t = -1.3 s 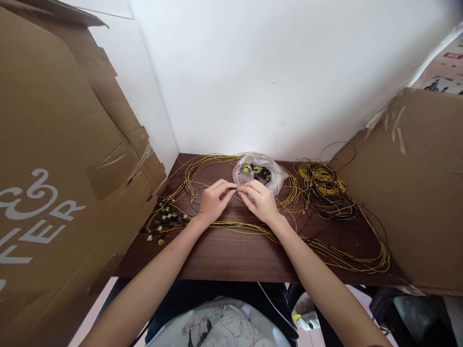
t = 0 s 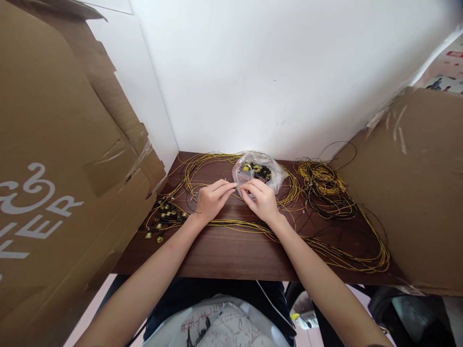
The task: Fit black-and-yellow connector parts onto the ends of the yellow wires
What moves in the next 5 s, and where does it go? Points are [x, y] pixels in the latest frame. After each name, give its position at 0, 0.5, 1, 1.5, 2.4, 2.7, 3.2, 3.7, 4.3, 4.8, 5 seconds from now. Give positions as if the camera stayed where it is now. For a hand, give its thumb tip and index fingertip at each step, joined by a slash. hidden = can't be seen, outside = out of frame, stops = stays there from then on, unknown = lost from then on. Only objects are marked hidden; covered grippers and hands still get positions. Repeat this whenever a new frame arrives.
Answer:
right hand: [243, 192]/[238, 191] [242, 192]/[238, 193] [242, 194]/[236, 190] [242, 193]/[237, 191] [241, 191]/[238, 193] [240, 192]/[237, 194] [247, 195]/[237, 191] [244, 196]/[236, 191] [244, 195]/[241, 196] [244, 194]/[248, 200] [244, 193]/[248, 200]

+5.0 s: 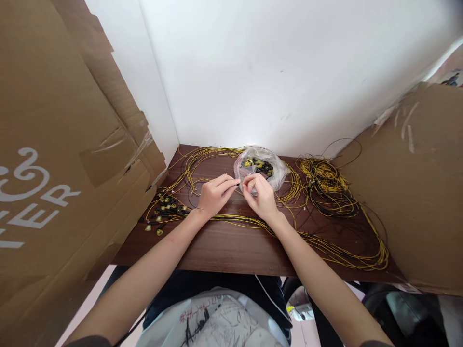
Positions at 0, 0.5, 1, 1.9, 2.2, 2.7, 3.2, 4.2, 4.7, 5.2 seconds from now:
right hand: [246, 188]/[250, 195] [243, 187]/[247, 189] [242, 187]/[246, 189] [241, 188]/[246, 190] [241, 188]/[243, 187] stops

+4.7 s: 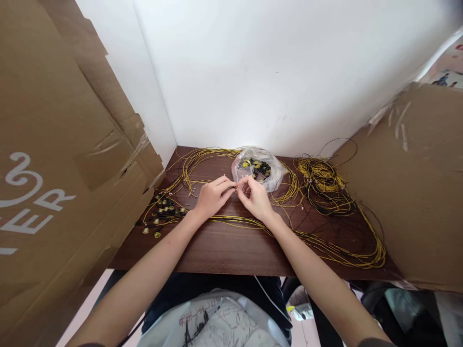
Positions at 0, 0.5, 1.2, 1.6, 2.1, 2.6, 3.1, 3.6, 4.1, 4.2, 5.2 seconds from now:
right hand: [240, 190]/[238, 188] [239, 189]/[238, 186] [240, 183]/[242, 178] [240, 183]/[240, 179] [239, 182]/[239, 180] [238, 182]/[240, 180] [241, 183]/[242, 180] stops

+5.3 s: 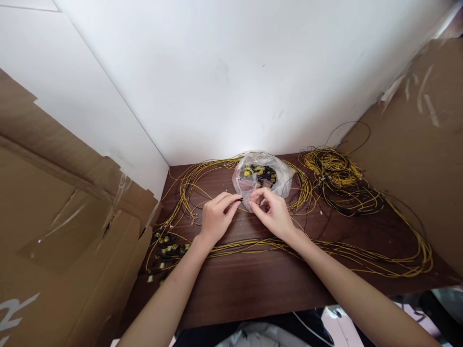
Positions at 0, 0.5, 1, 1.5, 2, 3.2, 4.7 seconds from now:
left hand: [239, 204]/[243, 199] [243, 208]/[248, 205] [241, 205]/[245, 201] [243, 208]/[248, 205] [242, 206]/[246, 202] [243, 208]/[247, 204] [220, 190]/[226, 188]
right hand: [251, 203]/[251, 200] [251, 205]/[249, 203] [253, 202]/[251, 200] [251, 205]/[249, 204] [253, 205]/[251, 202] [253, 205]/[249, 204] [254, 213]/[247, 206]

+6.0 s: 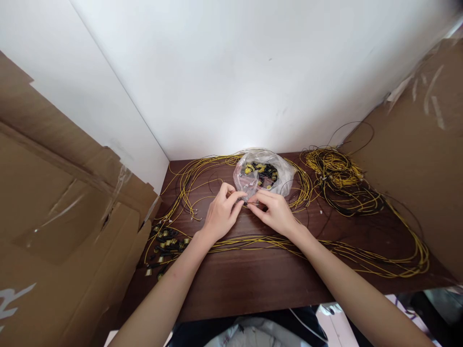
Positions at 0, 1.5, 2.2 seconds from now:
right hand: [251, 205]/[249, 207] [256, 199]/[254, 195] [256, 199]/[253, 195]

